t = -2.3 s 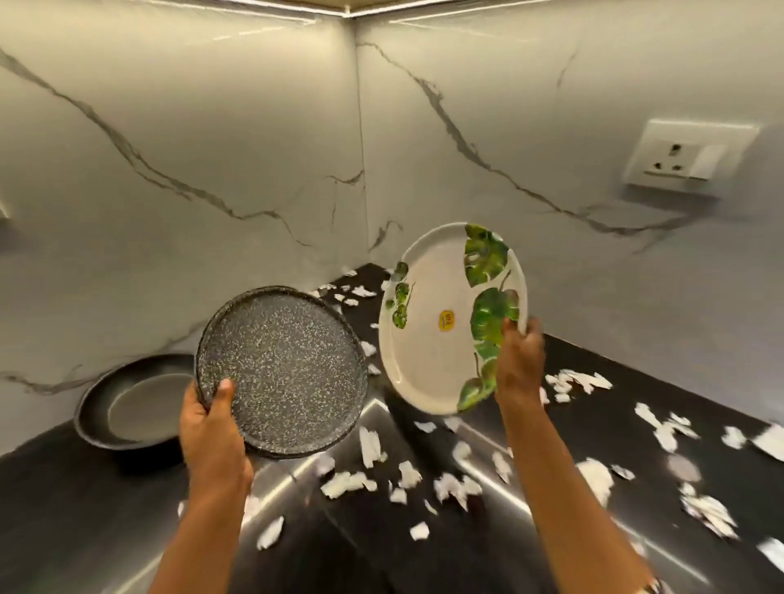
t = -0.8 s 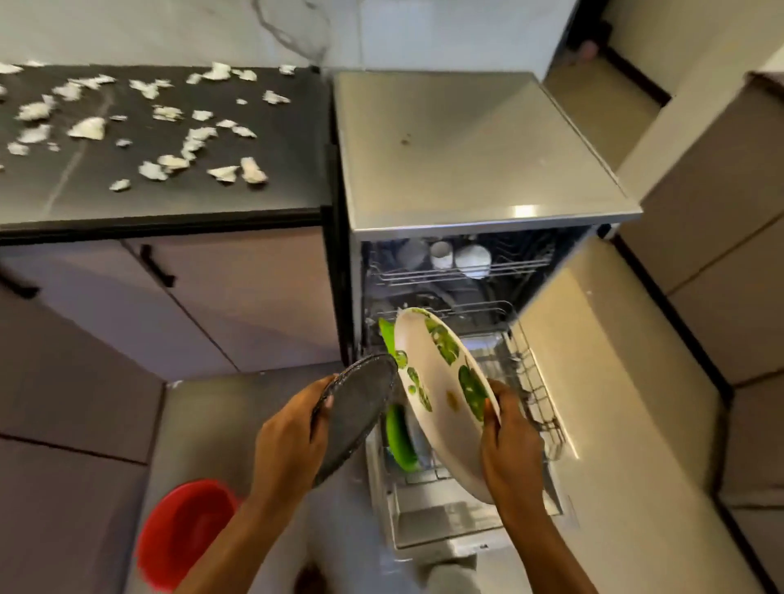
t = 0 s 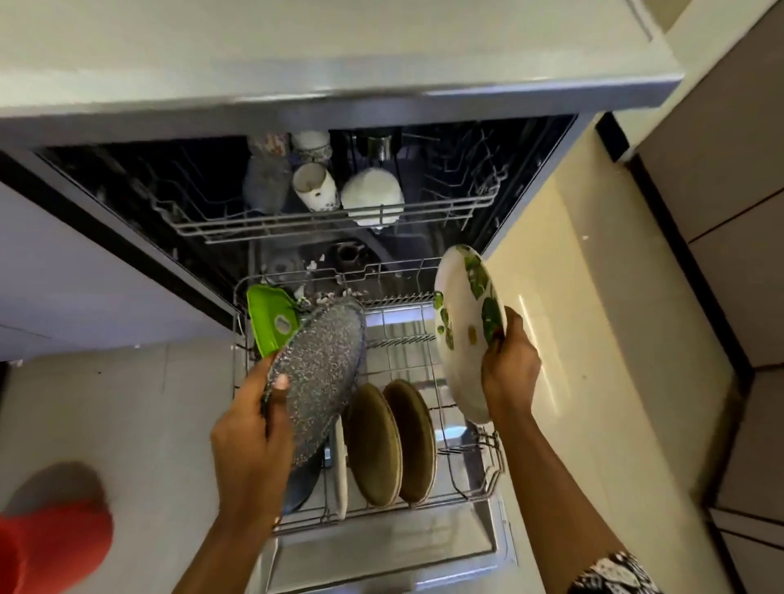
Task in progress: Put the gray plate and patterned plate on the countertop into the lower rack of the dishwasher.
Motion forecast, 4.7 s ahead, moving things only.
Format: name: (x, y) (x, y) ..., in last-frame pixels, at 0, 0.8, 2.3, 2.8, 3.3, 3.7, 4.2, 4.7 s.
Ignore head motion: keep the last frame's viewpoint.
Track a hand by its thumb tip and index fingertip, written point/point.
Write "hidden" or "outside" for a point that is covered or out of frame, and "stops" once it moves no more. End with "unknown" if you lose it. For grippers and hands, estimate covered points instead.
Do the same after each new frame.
gray speckled plate: (316, 380) (321, 376) (303, 374) (313, 374) (337, 378) (401, 438) (538, 500) (512, 473)
white leaf-patterned plate: (468, 333) (457, 319) (452, 309) (435, 313) stops
left hand: (282, 376)/(277, 351) (288, 375)/(284, 354) (271, 367)/(267, 349) (281, 368)/(276, 348) (303, 373)/(298, 351) (341, 410)/(343, 391) (367, 535)/(364, 494) (388, 566)/(373, 506)
right hand: (498, 332)/(502, 308) (485, 314)/(484, 300) (482, 283)/(484, 274) (449, 278)/(454, 269) (468, 302)/(478, 284) (451, 428)/(453, 410) (585, 514)/(588, 505) (542, 488)/(541, 481)

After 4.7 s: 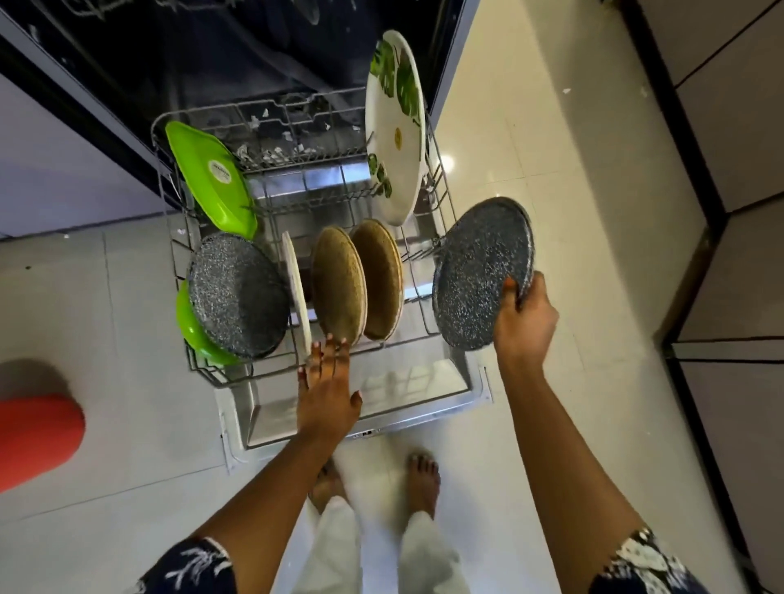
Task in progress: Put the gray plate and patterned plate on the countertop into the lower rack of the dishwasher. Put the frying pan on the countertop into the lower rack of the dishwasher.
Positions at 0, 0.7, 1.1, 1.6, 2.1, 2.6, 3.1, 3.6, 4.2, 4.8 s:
gray speckled plate: (483, 273) (442, 273) (429, 277) (455, 255) (432, 270) (437, 273) (432, 274) (438, 273) (434, 252) (434, 252)
left hand: (360, 392)/(340, 338) (373, 400)/(338, 337) (369, 402)/(341, 339) (370, 403)/(338, 339) (369, 408)/(341, 338) (371, 406)/(339, 339) (371, 405)/(338, 339) (371, 403)/(339, 339) (88, 474)/(97, 433) unknown
right hand: (514, 279)/(513, 277) (464, 263)/(462, 258) (452, 264)/(454, 253) (486, 237)/(483, 233) (454, 255)/(453, 248) (462, 253)/(466, 251) (453, 252)/(454, 241) (459, 237)/(478, 229) (261, 426)/(271, 399) unknown

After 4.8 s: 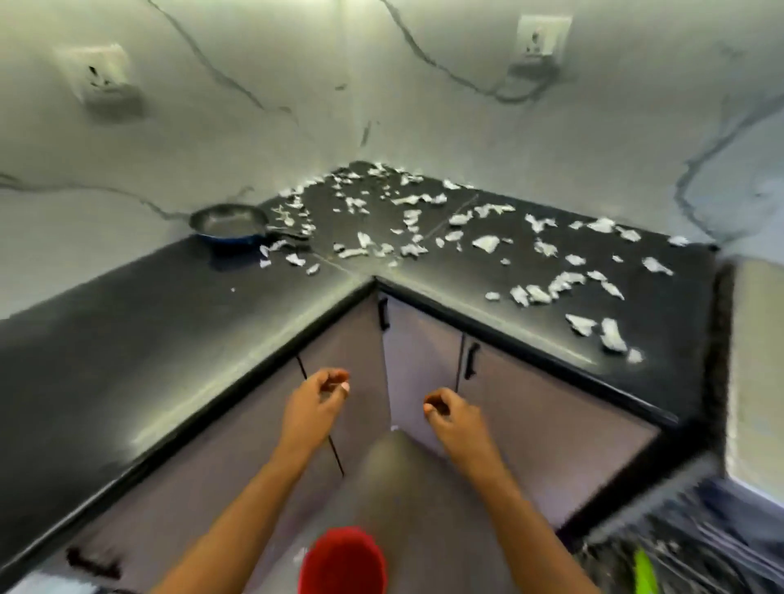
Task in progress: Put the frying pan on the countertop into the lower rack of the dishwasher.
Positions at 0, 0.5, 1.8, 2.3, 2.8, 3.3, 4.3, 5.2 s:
blue and black frying pan: (229, 223) (229, 223) (251, 199) (305, 262) (472, 436) outside outside outside
left hand: (345, 387)/(350, 379) (248, 295)/(236, 285) (227, 241)/(224, 240) (255, 259)/(268, 262) (400, 421)/(417, 407) outside outside outside
right hand: (426, 411)/(424, 409) (319, 267)/(321, 263) (301, 215)/(308, 215) (372, 308)/(379, 298) (580, 543)/(546, 566) outside outside outside

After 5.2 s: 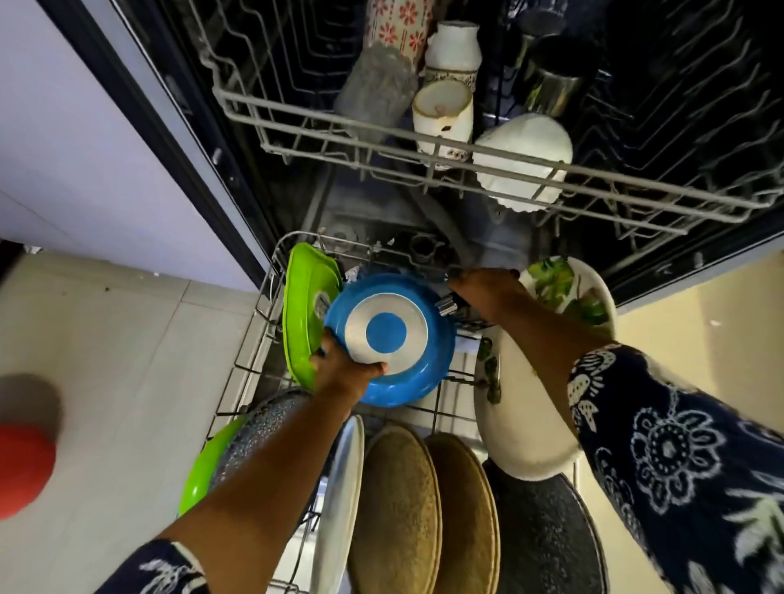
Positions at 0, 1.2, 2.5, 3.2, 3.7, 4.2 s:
blue and black frying pan: (388, 338) (392, 368) (386, 388) stops
lower wire dishwasher rack: (398, 423) (398, 423) (398, 423) (398, 423) (410, 380) (433, 288)
left hand: (387, 369)/(328, 328) (385, 370)/(358, 310) outside outside (218, 527)/(281, 496) (287, 338)/(318, 342)
right hand: (455, 291)/(455, 279) (454, 331)/(452, 305) outside outside (485, 560)/(459, 531) (504, 383)/(480, 373)

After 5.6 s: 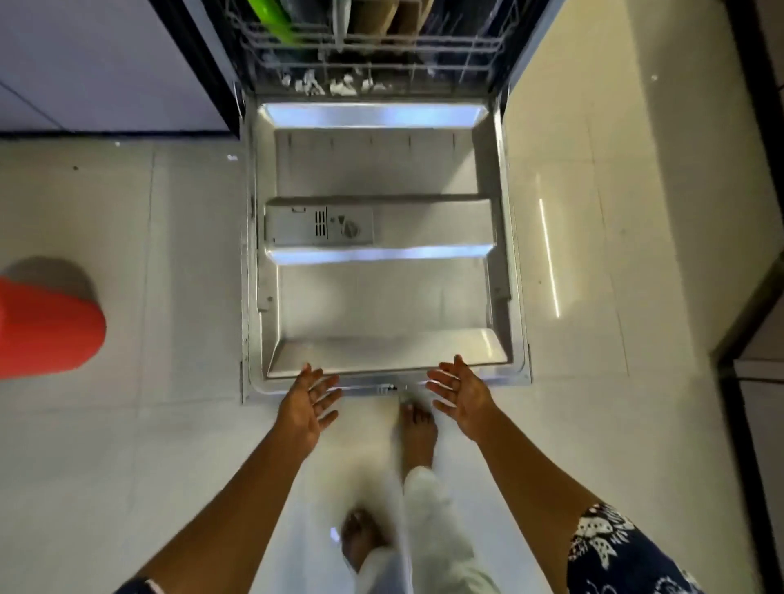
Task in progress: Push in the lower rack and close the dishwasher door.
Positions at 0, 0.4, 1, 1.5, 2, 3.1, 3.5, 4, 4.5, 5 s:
steel dishwasher door: (383, 245) (383, 262) (392, 232) outside outside outside outside outside outside hidden
left hand: (311, 369)/(330, 372) (305, 406)/(336, 404) (265, 395)/(305, 373) outside outside outside outside unknown
right hand: (452, 360)/(434, 370) (455, 400)/(426, 401) (519, 377)/(469, 366) outside outside outside outside outside outside unknown

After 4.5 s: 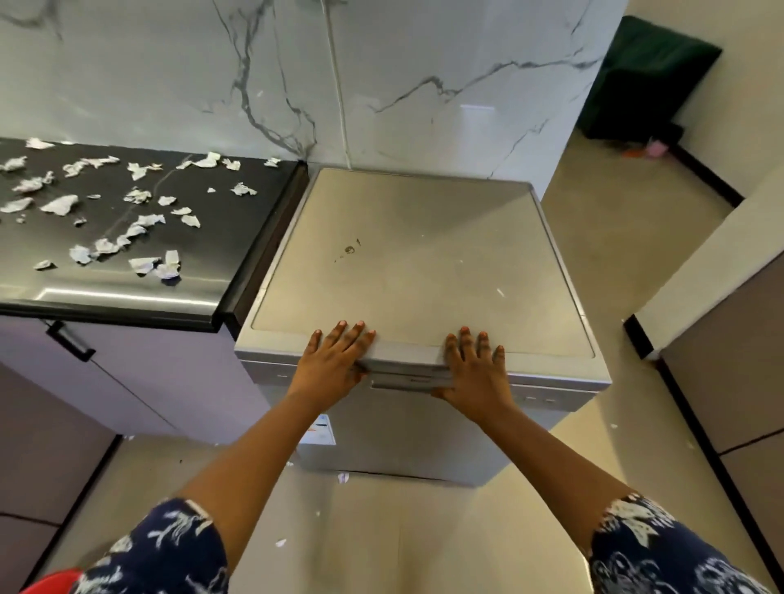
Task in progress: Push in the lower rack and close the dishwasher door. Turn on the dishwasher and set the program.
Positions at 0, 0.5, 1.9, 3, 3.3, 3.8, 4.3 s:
steel dishwasher door: (404, 429) hidden hidden (352, 460) stops
left hand: (365, 368)/(370, 324) (242, 180)/(243, 168) (256, 8)/outside (249, 356)/(257, 332) (208, 328)/(203, 302) (212, 328)/(199, 304) (221, 327)/(195, 304)
right hand: (433, 386)/(452, 337) (327, 204)/(340, 194) (297, 25)/(307, 3) (315, 374)/(330, 341) (279, 363)/(295, 334) (288, 355)/(285, 332) (295, 396)/(290, 375)

